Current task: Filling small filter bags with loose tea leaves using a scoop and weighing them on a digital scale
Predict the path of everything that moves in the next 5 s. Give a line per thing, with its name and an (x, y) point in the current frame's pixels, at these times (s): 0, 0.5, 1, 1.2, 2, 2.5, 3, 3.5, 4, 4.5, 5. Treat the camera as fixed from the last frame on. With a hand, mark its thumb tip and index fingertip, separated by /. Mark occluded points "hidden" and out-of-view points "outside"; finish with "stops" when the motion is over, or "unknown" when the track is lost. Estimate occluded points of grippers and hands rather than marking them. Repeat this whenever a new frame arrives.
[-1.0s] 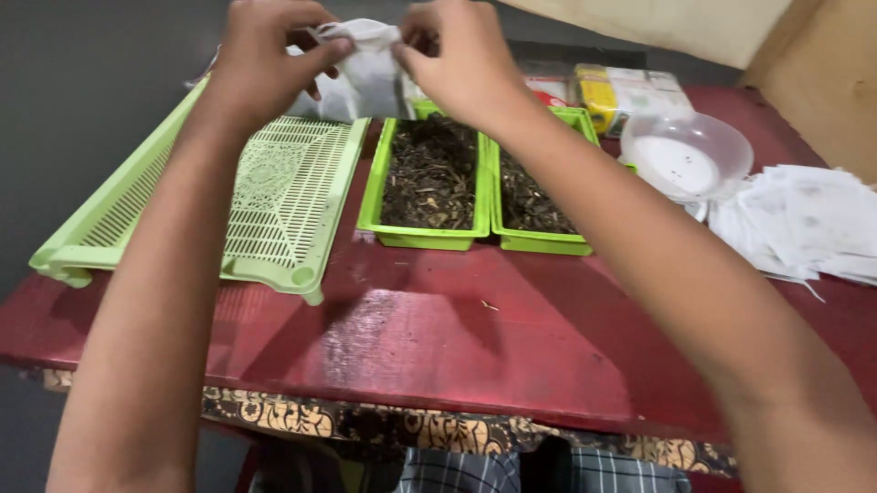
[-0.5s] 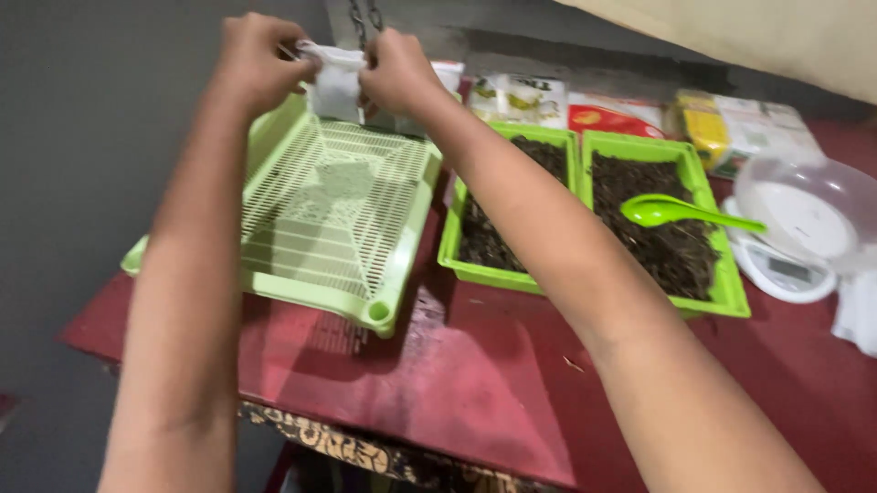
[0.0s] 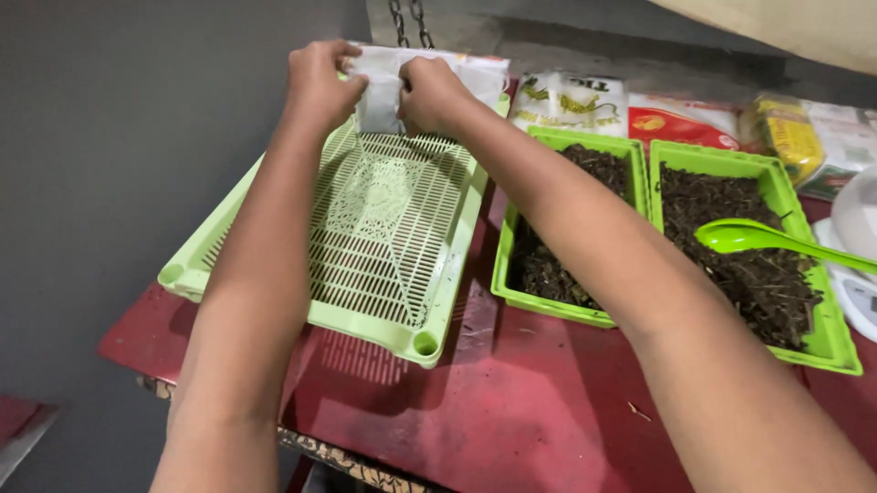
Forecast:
empty white filter bag: hidden hidden hidden hidden hidden hidden outside outside outside (822, 234) (770, 232)
left hand: (366, 79)/(363, 55) (369, 86)/(368, 40) (371, 139)/(376, 122) (372, 139)/(376, 122) outside outside outside outside outside (817, 219)/(805, 215) (770, 219)/(773, 199)
right hand: (407, 97)/(399, 106) (398, 91)/(400, 84) (419, 75)/(408, 71) (447, 61)/(430, 57) outside outside outside outside outside outside/(871, 197) (835, 219)/(820, 195)

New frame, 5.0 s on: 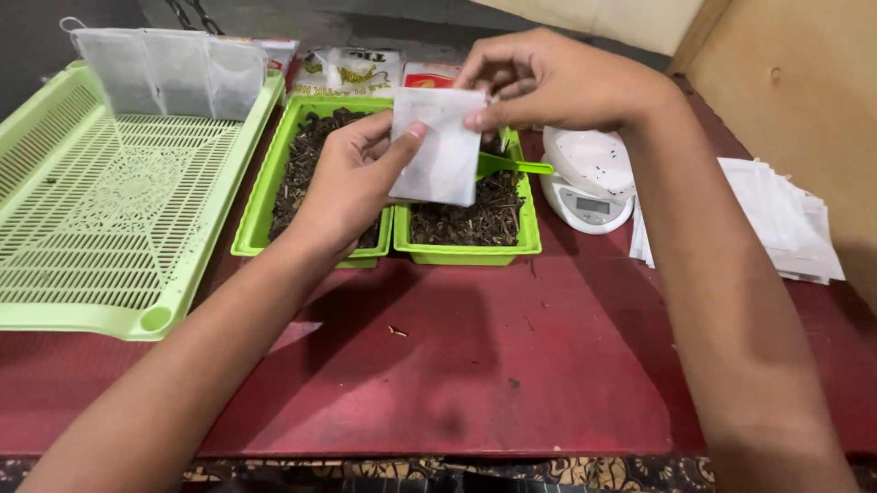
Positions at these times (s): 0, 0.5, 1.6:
empty white filter bag: (436, 145) (444, 123) (423, 135)
left hand: (424, 132)/(437, 117) (444, 174)/(445, 146) (407, 129)/(421, 116)
right hand: (470, 124)/(461, 107) (494, 113)/(493, 101) (469, 114)/(466, 119)

